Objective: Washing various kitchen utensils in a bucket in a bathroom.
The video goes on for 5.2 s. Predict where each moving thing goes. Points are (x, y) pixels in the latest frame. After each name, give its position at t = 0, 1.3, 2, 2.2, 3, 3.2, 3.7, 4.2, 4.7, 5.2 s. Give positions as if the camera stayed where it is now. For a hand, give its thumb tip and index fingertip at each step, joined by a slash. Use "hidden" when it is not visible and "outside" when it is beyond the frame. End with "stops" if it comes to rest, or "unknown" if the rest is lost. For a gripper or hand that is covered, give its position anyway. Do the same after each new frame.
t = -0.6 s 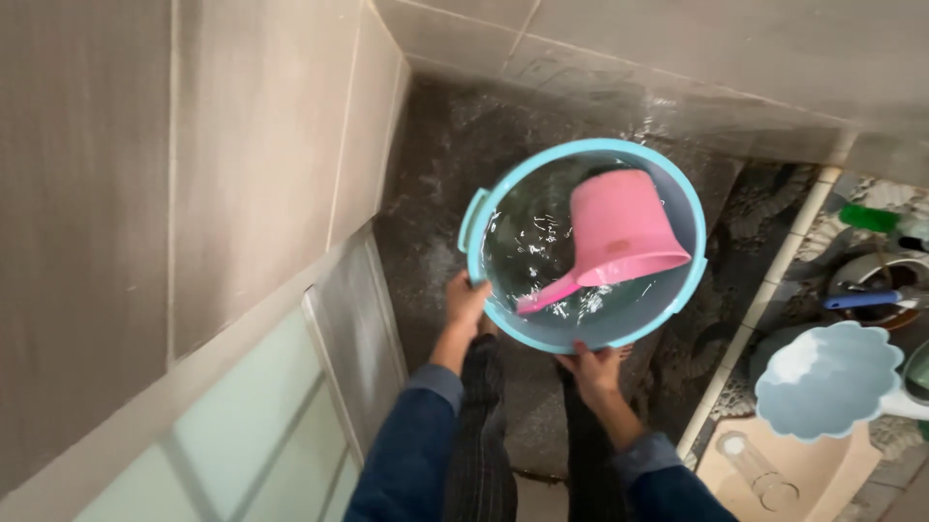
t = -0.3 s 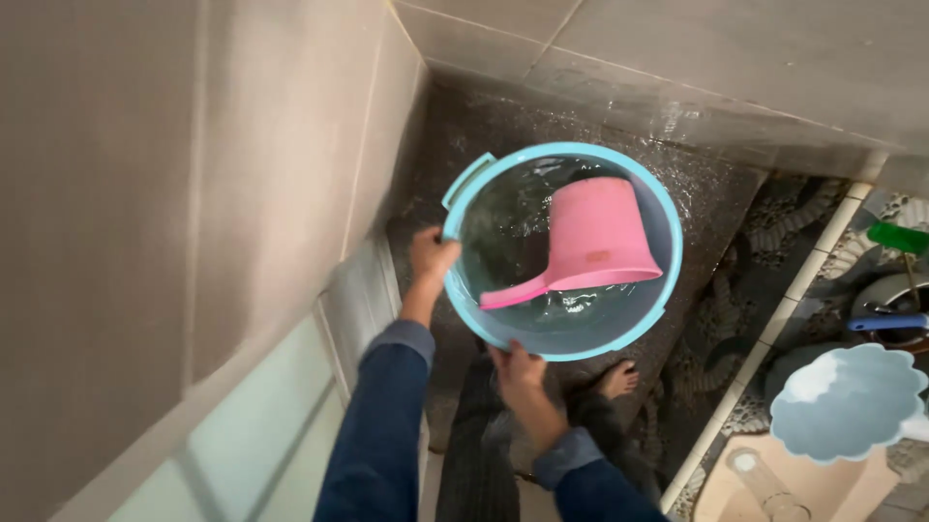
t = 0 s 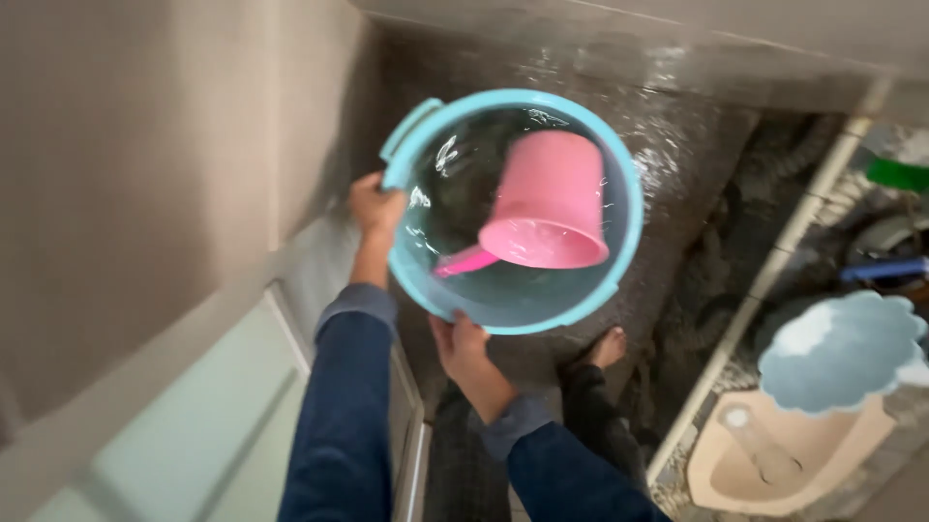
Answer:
turquoise plastic bucket: (511, 213) (512, 220) (484, 224) stops
left hand: (392, 189)/(393, 184) (482, 304)/(464, 311) (841, 0)/outside outside (675, 60)/(672, 71) (677, 65)/(678, 38) (619, 207)/(624, 176) (511, 392)/(511, 382) (509, 448)/(512, 447) (495, 466)/(494, 460)
right hand: (453, 309)/(459, 300) (603, 257)/(610, 256) (717, 26)/(698, 10) outside (688, 15)/(677, 9) (720, 78)/(737, 45) (629, 246)/(644, 222) (530, 394)/(534, 387) (581, 473)/(581, 451) outside

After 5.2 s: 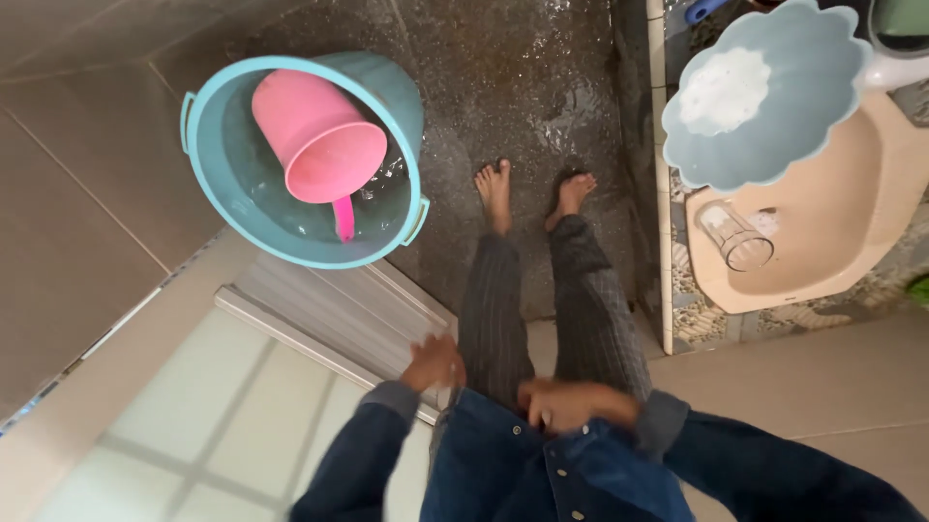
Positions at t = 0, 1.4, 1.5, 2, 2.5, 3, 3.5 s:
pale blue scalloped bowl: (765, 96) (765, 96) (765, 96) (765, 96) (715, 62) (558, 20) outside
left hand: (456, 377)/(455, 372) (559, 314)/(557, 310) (558, 331)/(554, 327) (548, 379)/(550, 368) (578, 249)/(577, 246) (491, 121)/(466, 98) outside
right hand: (548, 431)/(536, 429) (600, 316)/(605, 310) (602, 332)/(606, 326) (593, 368)/(594, 362) (676, 154)/(656, 151) (613, 169)/(610, 162) outside

